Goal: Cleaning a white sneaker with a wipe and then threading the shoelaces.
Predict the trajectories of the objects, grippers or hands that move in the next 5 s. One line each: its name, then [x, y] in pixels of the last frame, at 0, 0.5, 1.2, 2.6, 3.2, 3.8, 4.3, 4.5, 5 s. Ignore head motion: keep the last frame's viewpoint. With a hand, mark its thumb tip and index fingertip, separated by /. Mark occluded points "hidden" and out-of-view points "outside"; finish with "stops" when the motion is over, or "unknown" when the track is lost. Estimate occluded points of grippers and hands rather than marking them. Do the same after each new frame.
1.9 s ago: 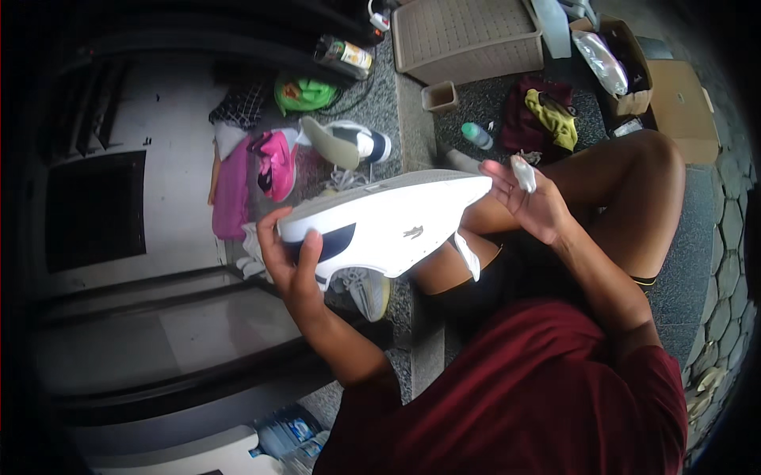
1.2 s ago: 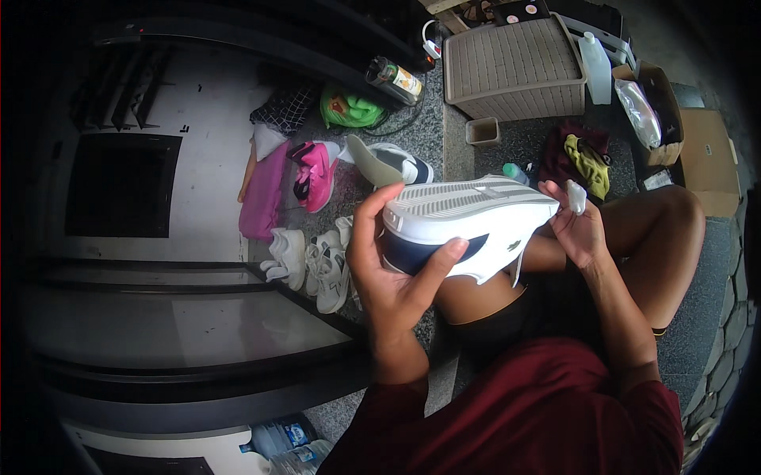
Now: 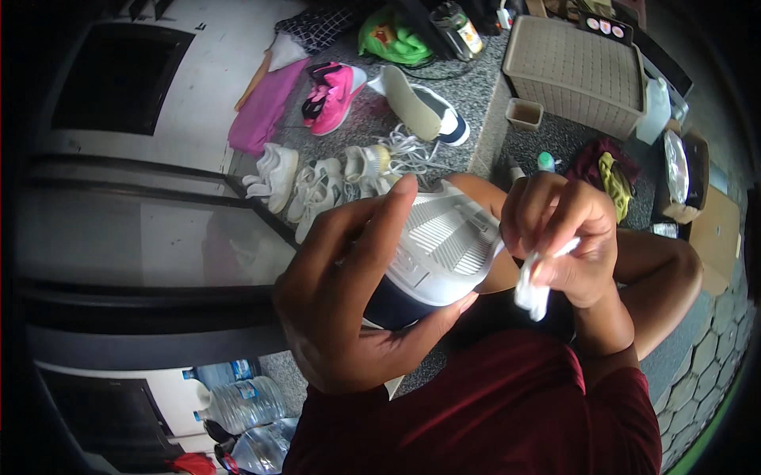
white sneaker with navy heel: [438, 252] [410, 238] [397, 245] [490, 232] [476, 282] [477, 276] [458, 276] [454, 269] [550, 255]
white wipe: [535, 283] [454, 248] [494, 248] [536, 149] [518, 234] [542, 227] [478, 163] [448, 162] [449, 169]
left hand: [445, 287]/[421, 179] [439, 251]/[426, 173] [438, 254]/[419, 178] [488, 356]/[505, 350] [444, 223]/[433, 231] [457, 208]/[441, 217] [440, 270]/[444, 235] [445, 265]/[448, 232] [588, 197]/[579, 177]
right hand: [517, 283]/[543, 255] [431, 237]/[453, 234] [476, 231]/[494, 226] [529, 140]/[521, 140] [514, 217]/[508, 219] [522, 216]/[522, 216] [484, 150]/[473, 144] [454, 158]/[458, 149] [554, 300]/[572, 250]

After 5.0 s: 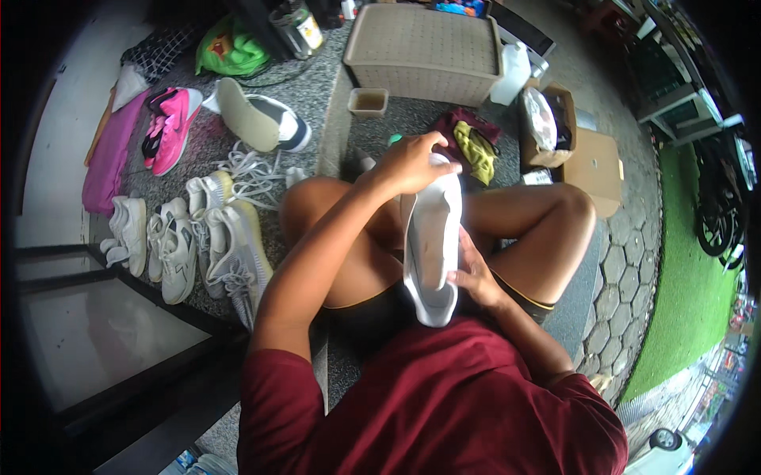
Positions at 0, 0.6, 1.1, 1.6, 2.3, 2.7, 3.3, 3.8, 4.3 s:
white sneaker with navy heel: [432, 237] [445, 236] [453, 226] [452, 243] stops
white shoelace: [250, 169] [250, 169] [250, 169] [242, 159] [326, 201] [437, 250] [393, 218] [414, 186] [382, 136]
left hand: [455, 167]/[441, 149] [457, 269]/[469, 223] [471, 267]/[468, 252] [244, 174]/[242, 169] [268, 277]/[265, 256] [389, 270]/[368, 250] [230, 262]/[205, 245] [216, 216]/[202, 220] [128, 176]/[111, 205]
right hand: [447, 279]/[448, 223] [458, 272]/[465, 224] [468, 260]/[474, 219] [499, 222]/[506, 189] [385, 254]/[362, 181] [528, 201]/[496, 221] [653, 198]/[645, 184] [660, 232]/[658, 221] [674, 246]/[672, 230]

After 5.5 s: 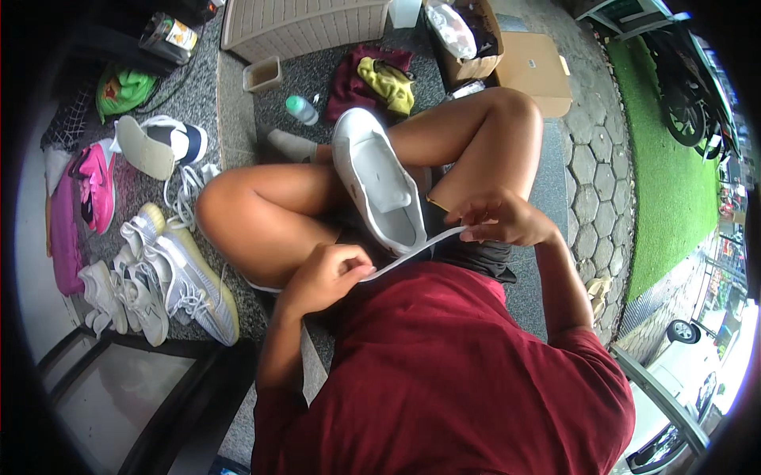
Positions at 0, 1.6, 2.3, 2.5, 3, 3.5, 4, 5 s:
white sneaker with navy heel: [378, 180] [378, 180] [392, 181] [393, 186] [391, 186] [394, 193] [386, 189] [388, 184]
white shoelace: [413, 252] [411, 151] [452, 144] [466, 135] [469, 134] [470, 135] [470, 133] [472, 178]
left hand: [371, 268]/[369, 266] [296, 220]/[297, 206] [344, 137]/[318, 109] [346, 138]/[318, 110] [347, 141]/[322, 112] [366, 149]/[348, 124] [368, 183]/[337, 121] [362, 191]/[342, 127]
right hand: [463, 234]/[451, 217] [455, 130]/[448, 65] [386, 123]/[379, 123] [375, 149]/[368, 141] [370, 148]/[368, 138] [369, 150]/[366, 143] [373, 155]/[371, 151] [618, 251]/[624, 252]

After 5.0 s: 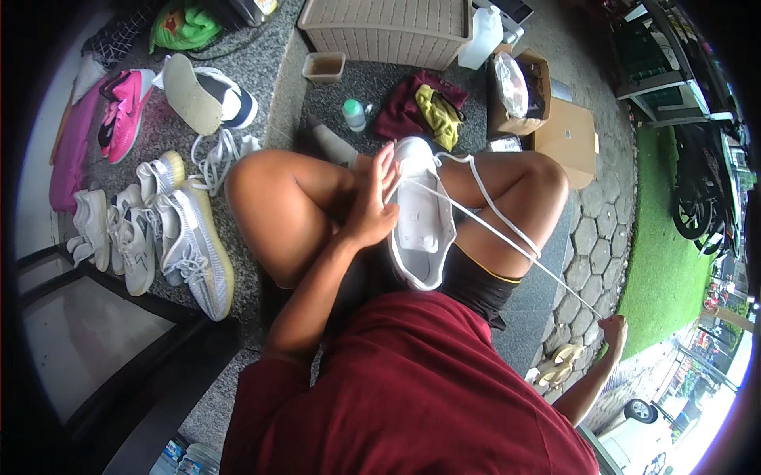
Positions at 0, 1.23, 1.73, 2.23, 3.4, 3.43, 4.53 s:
white shoelace: [487, 226] [467, 215] [475, 199] [519, 166] [446, 210] [445, 209] [431, 190]
left hand: [390, 211]/[392, 146] [431, 171]/[433, 162] [457, 192]/[459, 147] [416, 91]/[419, 81] [421, 185]/[417, 176] [421, 185]/[417, 176] [419, 176]/[414, 173]
right hand: [599, 322]/[604, 324] [442, 168]/[439, 187] [506, 207]/[500, 226] [635, 294]/[614, 300] [431, 165]/[427, 163] stops

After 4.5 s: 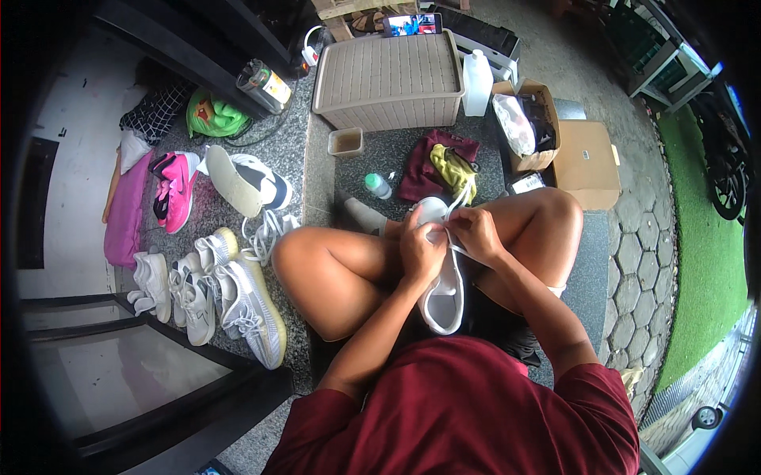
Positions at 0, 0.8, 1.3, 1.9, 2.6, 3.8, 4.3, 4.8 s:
white shoelace: [455, 243] [464, 256] [467, 255] [430, 314] [428, 281] [432, 278] [429, 291] [435, 287]
left hand: [443, 232]/[438, 230] [438, 244]/[434, 235] [445, 245]/[437, 230] [378, 474]/[370, 467] [421, 233]/[412, 214] [442, 246]/[405, 198] [442, 245]/[421, 214] [446, 244]/[438, 240]
right hand: [449, 224]/[449, 221] [435, 220]/[436, 216] [442, 212]/[441, 213] [447, 203]/[443, 207] [441, 221]/[441, 197] [427, 230]/[425, 227] [437, 217]/[435, 215] [439, 210]/[435, 204]

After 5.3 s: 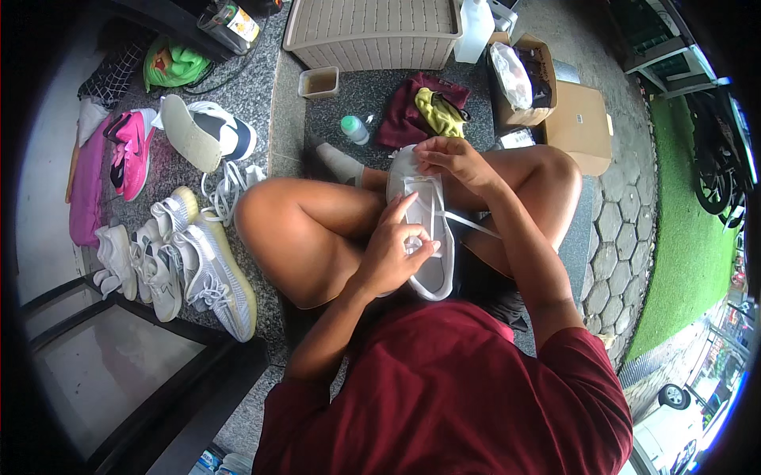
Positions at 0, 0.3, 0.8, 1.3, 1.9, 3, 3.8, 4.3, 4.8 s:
white shoelace: [446, 216] [411, 251] [451, 233] outside hidden [519, 80] [483, 69] [417, 25] outside
left hand: [435, 245]/[424, 242] [408, 212]/[407, 195] [450, 212]/[444, 210] unknown
right hand: [422, 154]/[416, 152] [439, 210]/[444, 174] [471, 277]/[464, 237] [519, 182]/[509, 160] [432, 148]/[428, 74] outside/[503, 32] [507, 129]/outside [485, 105]/[461, 129] unknown

